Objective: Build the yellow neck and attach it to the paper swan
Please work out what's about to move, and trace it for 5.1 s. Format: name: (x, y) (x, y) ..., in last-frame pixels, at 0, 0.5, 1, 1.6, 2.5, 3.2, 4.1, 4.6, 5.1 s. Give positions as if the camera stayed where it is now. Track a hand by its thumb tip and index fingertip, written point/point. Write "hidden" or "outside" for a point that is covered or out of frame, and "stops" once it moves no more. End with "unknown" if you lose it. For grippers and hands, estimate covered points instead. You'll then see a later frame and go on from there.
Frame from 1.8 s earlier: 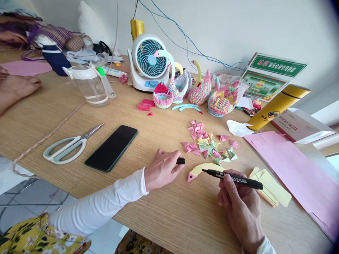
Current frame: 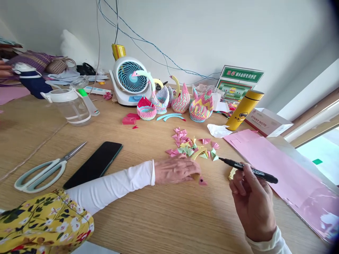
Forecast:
black marker pen: (249, 170) (274, 166) (258, 169) (257, 169) (257, 169) (254, 169) (255, 169) (258, 170) (255, 170)
yellow paper swan neck with pink beak: (195, 157) (194, 173) (193, 179) (192, 180) stops
left hand: (194, 180)/(201, 177) (204, 147)/(214, 153) (208, 152)/(219, 161) (209, 153)/(217, 164) stops
right hand: (244, 164)/(244, 172) (261, 159)/(261, 157) (242, 166)/(246, 160) (240, 167)/(246, 160) (241, 167)/(245, 161) (239, 166)/(242, 161) (240, 168)/(243, 162) (243, 168)/(246, 163) (240, 168)/(242, 162)

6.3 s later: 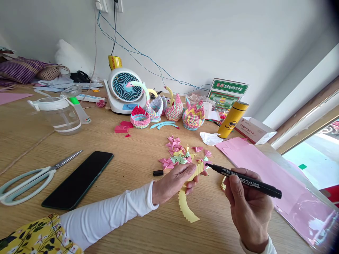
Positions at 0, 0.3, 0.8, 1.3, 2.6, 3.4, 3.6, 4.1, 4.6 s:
black marker pen: (244, 179) (242, 179) (242, 179) (243, 179) (242, 179) (251, 180) (245, 179) (232, 177) (239, 179)
yellow paper swan neck with pink beak: (182, 191) (182, 191) (182, 191) (182, 191) (182, 191) (175, 186) (152, 165) (155, 150) (141, 148)
left hand: (199, 165)/(207, 176) (200, 165)/(208, 177) (200, 165)/(208, 177) (199, 165)/(208, 176) (200, 165)/(206, 177) (196, 155)/(200, 167) (179, 138)/(184, 148) (163, 154)/(160, 155) (173, 171)/(175, 159)
right hand: (230, 176)/(234, 172) (229, 176)/(232, 171) (229, 176)/(232, 171) (231, 177)/(234, 171) (229, 176)/(231, 172) (240, 175)/(240, 172) (234, 175)/(235, 171) (222, 176)/(223, 172) (229, 175)/(230, 171)

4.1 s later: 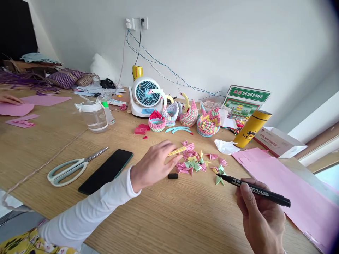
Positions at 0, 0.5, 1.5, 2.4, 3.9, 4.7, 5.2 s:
black marker pen: (253, 189) (261, 191) (254, 197) (252, 196) (252, 195) (273, 194) (255, 192)
yellow paper swan neck with pink beak: (174, 152) (162, 149) (173, 155) (172, 155) (172, 156) (174, 180) (176, 195)
left hand: (182, 157)/(178, 158) (191, 175)/(192, 163) (203, 182)/(203, 168) (203, 182)/(204, 168) (203, 183)/(202, 171) (191, 148)/(201, 168) (199, 161)/(206, 181)
right hand: (242, 186)/(242, 183) (250, 186)/(251, 182) (238, 192)/(242, 188) (237, 192)/(239, 187) (236, 191)/(238, 187) (254, 188)/(260, 184) (236, 188)/(242, 181)

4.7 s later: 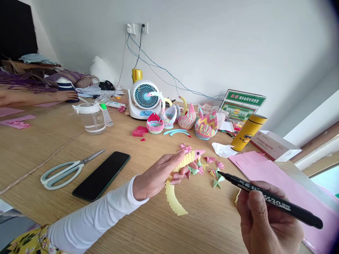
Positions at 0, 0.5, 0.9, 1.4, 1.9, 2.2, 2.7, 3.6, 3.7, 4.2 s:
black marker pen: (268, 198) (250, 196) (247, 196) stops
yellow paper swan neck with pink beak: (170, 183) (172, 198) stops
left hand: (188, 151)/(197, 171) (195, 164)/(203, 185) (195, 167)/(204, 186) (196, 167)/(204, 186) stops
right hand: (249, 191)/(255, 187) (231, 192)/(238, 185) (229, 191)/(234, 185) (229, 190)/(233, 185) (228, 191)/(233, 185) (229, 191)/(233, 184) (232, 190)/(236, 185) stops

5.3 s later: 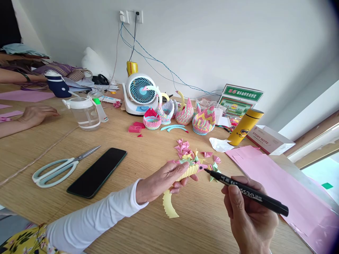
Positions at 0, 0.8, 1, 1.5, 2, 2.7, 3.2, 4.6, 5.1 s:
black marker pen: (245, 190) (248, 191) (249, 191) (245, 185) (243, 187) (234, 185) (222, 172) (218, 131) (218, 131)
black marker cap: hidden (167, 174) (167, 174) (188, 169) (205, 174) (208, 180) (201, 169) hidden hidden
yellow paper swan neck with pink beak: (167, 193) (165, 158) (164, 169) (172, 161) (182, 165) (186, 172) (180, 163) (166, 185) (165, 187)
left hand: (193, 163)/(200, 182) (167, 165)/(162, 166) (169, 181)/(171, 170) (186, 174)/(185, 169) (206, 174)/(205, 175) (208, 178)/(205, 182) (203, 166)/(197, 174) (184, 175)/(182, 182) (183, 173)/(182, 179)
right hand: (229, 185)/(233, 179) (231, 187)/(235, 181) (232, 188)/(236, 182) (237, 182)/(236, 178) (234, 186)/(234, 179) (227, 184)/(225, 183) (242, 179)/(236, 170) (229, 148)/(224, 142) (210, 175)/(210, 191)

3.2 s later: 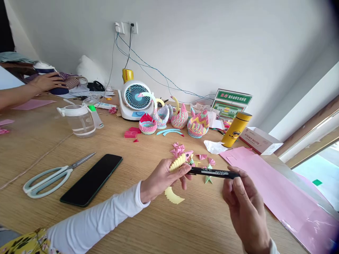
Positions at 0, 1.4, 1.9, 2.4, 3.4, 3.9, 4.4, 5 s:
black marker pen: (215, 173) (212, 134) stops
yellow paper swan neck with pink beak: (174, 167) (162, 189) (161, 191) (172, 186) (204, 159) (207, 152) (218, 121) (218, 121)
left hand: (196, 168)/(191, 177) (179, 178)/(178, 185) (178, 176)/(177, 183) (172, 165)/(175, 168) (208, 160)/(211, 160) (202, 144)/(201, 142) (191, 121)/(192, 122) (187, 125)/(191, 128)
right hand: (232, 178)/(227, 171) (221, 150)/(217, 145) (204, 177)/(205, 193) (179, 205)/(181, 193) (207, 175)/(198, 179) (203, 154)/(199, 158) (211, 125)/(209, 128) (212, 127)/(209, 129)

